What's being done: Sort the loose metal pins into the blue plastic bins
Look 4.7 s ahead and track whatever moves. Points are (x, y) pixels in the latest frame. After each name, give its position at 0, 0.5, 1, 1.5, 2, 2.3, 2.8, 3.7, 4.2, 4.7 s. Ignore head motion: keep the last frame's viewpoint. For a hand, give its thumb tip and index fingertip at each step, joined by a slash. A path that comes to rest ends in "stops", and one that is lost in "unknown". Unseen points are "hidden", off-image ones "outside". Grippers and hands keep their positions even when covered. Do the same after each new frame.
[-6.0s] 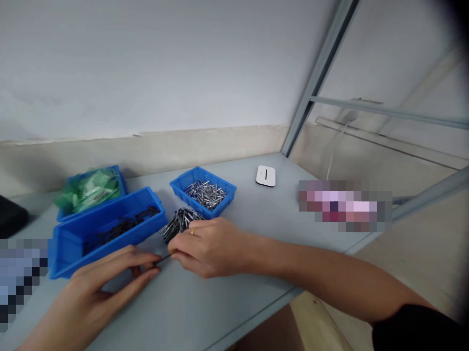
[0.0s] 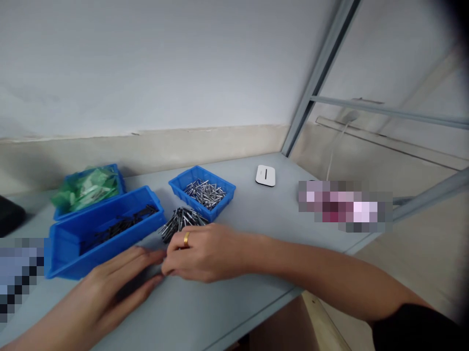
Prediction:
thin dark metal pin: hidden (165, 262) (166, 264) (153, 268) (153, 267) (153, 267) (153, 266) (161, 281) (161, 281) (164, 262)
right hand: (169, 267)/(165, 271) (169, 260)/(169, 256) (172, 260)/(181, 258) (163, 269)/(165, 261) (168, 274)/(157, 276) (167, 279)/(153, 286) (157, 275)/(162, 269) (164, 275)/(157, 273) (165, 272)/(168, 270) (169, 265)/(181, 262)

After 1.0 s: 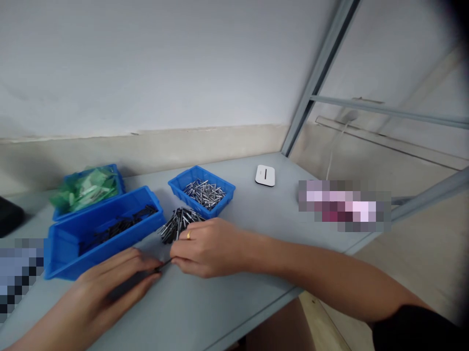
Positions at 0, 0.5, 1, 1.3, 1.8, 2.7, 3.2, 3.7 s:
thin dark metal pin: (164, 264) (152, 268) (151, 268) (151, 267) (151, 266) (159, 282) (160, 282) (162, 262)
right hand: (171, 260)/(180, 258) (161, 270)/(163, 261) (166, 275)/(156, 277) (165, 280)/(152, 286) (155, 276)/(161, 270) (162, 276)/(155, 274) (163, 273)/(166, 271) (167, 266)/(179, 262)

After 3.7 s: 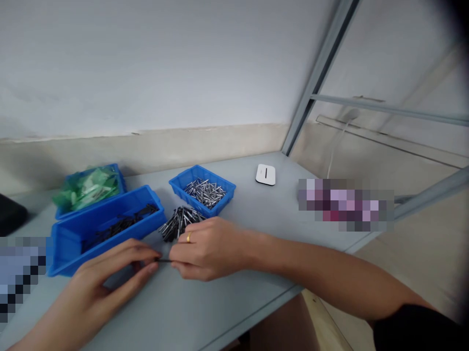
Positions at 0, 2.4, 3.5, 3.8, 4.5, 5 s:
right hand: (169, 263)/(181, 260) (182, 263)/(187, 259) (181, 265)/(187, 259) (178, 263)/(183, 255) (176, 262)/(175, 251) (172, 258)/(181, 257)

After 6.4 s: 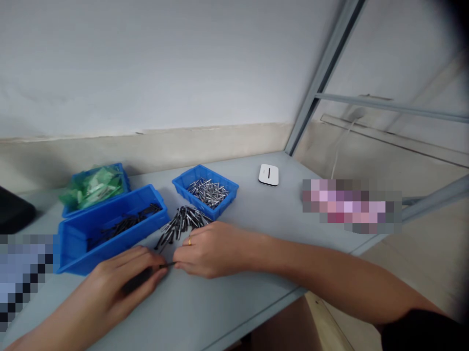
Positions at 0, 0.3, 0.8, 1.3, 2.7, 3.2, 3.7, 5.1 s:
thin dark metal pin: (169, 264) (169, 265) (167, 261) (150, 251) hidden (154, 268) (158, 273) (155, 255)
left hand: (161, 272)/(166, 271) (163, 271)/(167, 272) (160, 268)/(164, 264) (151, 263)/(148, 260) (157, 264)/(151, 280) (147, 281)/(152, 277) (155, 273)/(149, 292) (151, 261)/(149, 266)
right hand: (173, 268)/(186, 262) (175, 268)/(187, 264) (172, 262)/(185, 259) (154, 254)/(153, 246) (161, 266)/(164, 262) (162, 262)/(152, 258) (162, 256)/(171, 261) (157, 258)/(162, 249)

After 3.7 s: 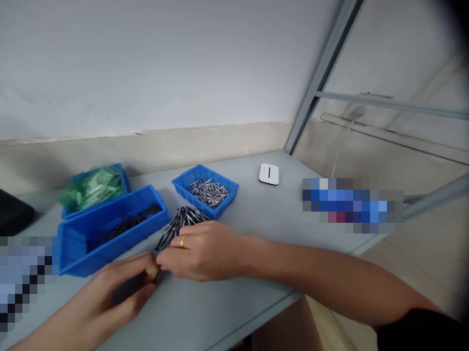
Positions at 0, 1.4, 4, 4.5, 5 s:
thin dark metal pin: (158, 275) (156, 257) (157, 261) (158, 266) (160, 272)
left hand: (156, 274)/(150, 293) (151, 263)/(149, 267) (159, 269)/(155, 281) unknown
right hand: (163, 258)/(172, 262) (157, 260)/(163, 251) outside/(180, 318) unknown

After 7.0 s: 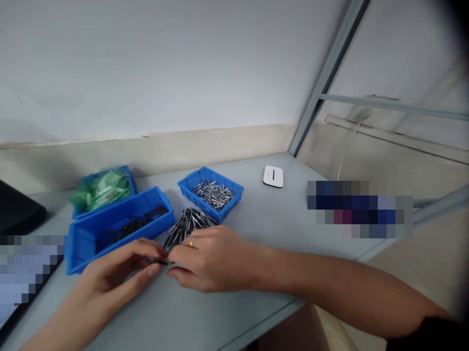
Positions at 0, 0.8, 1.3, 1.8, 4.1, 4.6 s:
left hand: (164, 261)/(160, 262) (166, 281)/(165, 287) (164, 266)/(158, 280) (163, 273)/(166, 278) unknown
right hand: (164, 271)/(177, 261) (172, 271)/(167, 274) (162, 266)/(174, 261) (167, 259)/(171, 255) (164, 266)/(176, 262) (160, 265)/(167, 258)

